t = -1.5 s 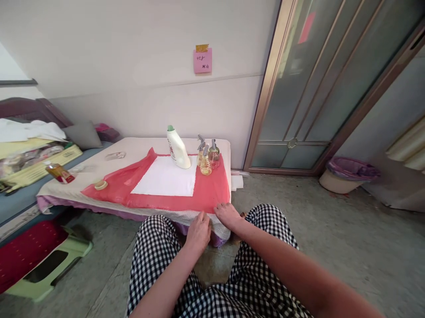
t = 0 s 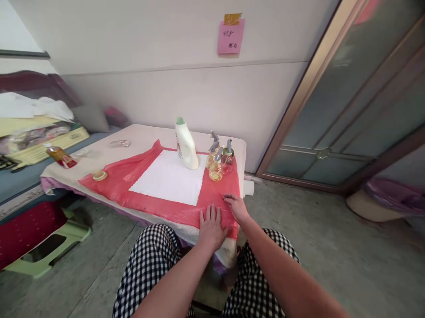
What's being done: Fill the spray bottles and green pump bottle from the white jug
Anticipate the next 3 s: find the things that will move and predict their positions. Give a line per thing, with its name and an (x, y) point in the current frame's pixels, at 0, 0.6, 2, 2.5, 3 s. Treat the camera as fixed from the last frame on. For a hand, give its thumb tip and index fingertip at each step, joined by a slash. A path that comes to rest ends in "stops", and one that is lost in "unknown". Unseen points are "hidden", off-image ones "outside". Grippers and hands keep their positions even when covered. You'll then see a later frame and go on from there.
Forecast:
left hand: (231, 224)/(219, 208) (224, 233)/(213, 214) (217, 284)/(217, 262) (224, 279)/(216, 252) (206, 263)/(202, 242)
right hand: (224, 193)/(224, 192) (221, 215)/(224, 208) (294, 248)/(243, 229) (284, 249)/(238, 236) (270, 259)/(233, 250)

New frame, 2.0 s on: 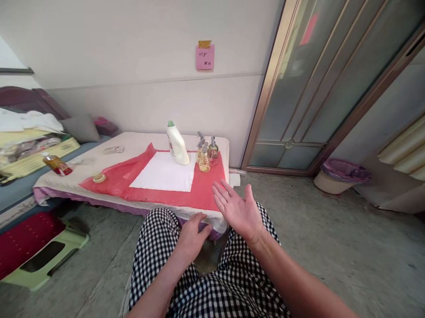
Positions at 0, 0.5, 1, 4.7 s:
left hand: (209, 224)/(208, 215) (211, 210)/(206, 203) (200, 211)/(197, 203) (207, 158)/(211, 160)
right hand: (247, 182)/(220, 180) (243, 185)/(216, 183) (237, 195)/(216, 196) (203, 156)/(203, 157)

